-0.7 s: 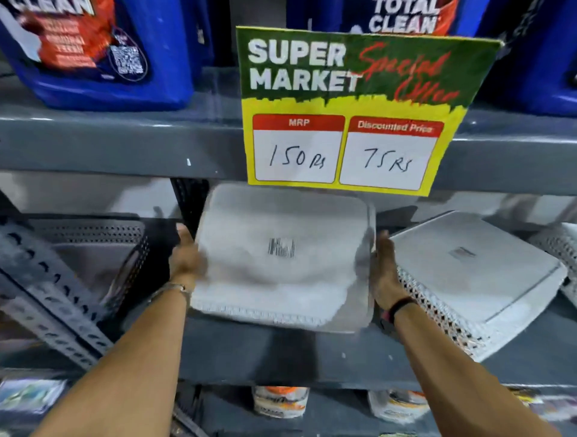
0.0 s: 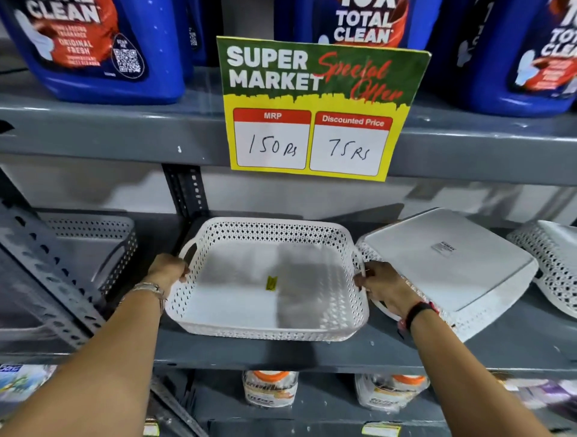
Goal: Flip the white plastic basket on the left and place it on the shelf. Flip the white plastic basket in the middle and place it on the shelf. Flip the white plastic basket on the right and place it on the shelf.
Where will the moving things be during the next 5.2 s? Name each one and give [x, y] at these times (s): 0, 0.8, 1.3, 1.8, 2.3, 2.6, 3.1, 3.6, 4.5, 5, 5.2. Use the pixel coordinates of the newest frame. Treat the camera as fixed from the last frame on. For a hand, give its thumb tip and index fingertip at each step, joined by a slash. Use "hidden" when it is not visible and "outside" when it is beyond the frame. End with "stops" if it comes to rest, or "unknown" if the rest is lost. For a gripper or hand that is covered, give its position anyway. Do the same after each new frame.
white plastic basket: [269, 279] [223, 279] stops
white plastic basket: [448, 266] [448, 266] [451, 276] [504, 260] [471, 292] stops
white plastic basket: [552, 261] [552, 261] [552, 261] [552, 261] [552, 261] [552, 261] outside outside outside [568, 296] outside
left hand: [179, 267]/[188, 275] [318, 212]/[317, 224] [390, 244]/[377, 270] [393, 233]/[411, 237] [380, 271]/[370, 269] [446, 241]/[430, 230] [568, 233]/[542, 239] [573, 197]/[544, 209] [560, 268]/outside [560, 251]/[543, 249] [516, 234]/[497, 229]
right hand: [356, 285]/[351, 281] [482, 220]/[479, 232] [491, 230]/[482, 238] [573, 226]/[559, 235] [546, 288]/[528, 277] outside/[568, 254] outside outside outside outside outside

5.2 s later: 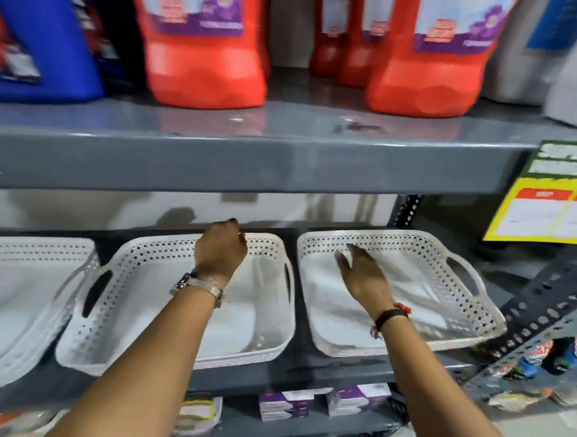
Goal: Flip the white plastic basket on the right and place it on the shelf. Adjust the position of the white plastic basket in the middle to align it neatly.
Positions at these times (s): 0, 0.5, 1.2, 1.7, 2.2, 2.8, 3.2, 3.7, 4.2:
white plastic basket: [185, 302] [187, 302] [187, 289] [187, 281] [177, 302] [174, 309] stops
left hand: [230, 236]/[224, 231] [90, 284]/[78, 268] [88, 277]/[98, 247] [93, 267]/[103, 244] [69, 292]/[82, 258] [71, 292]/[79, 267] [70, 293]/[78, 268] [72, 288]/[81, 268] [75, 290]/[82, 267]
right hand: [334, 255]/[345, 245] [286, 279]/[291, 251] [279, 260]/[281, 247] [277, 259]/[277, 240] [276, 275]/[277, 253] [274, 279]/[276, 258] stops

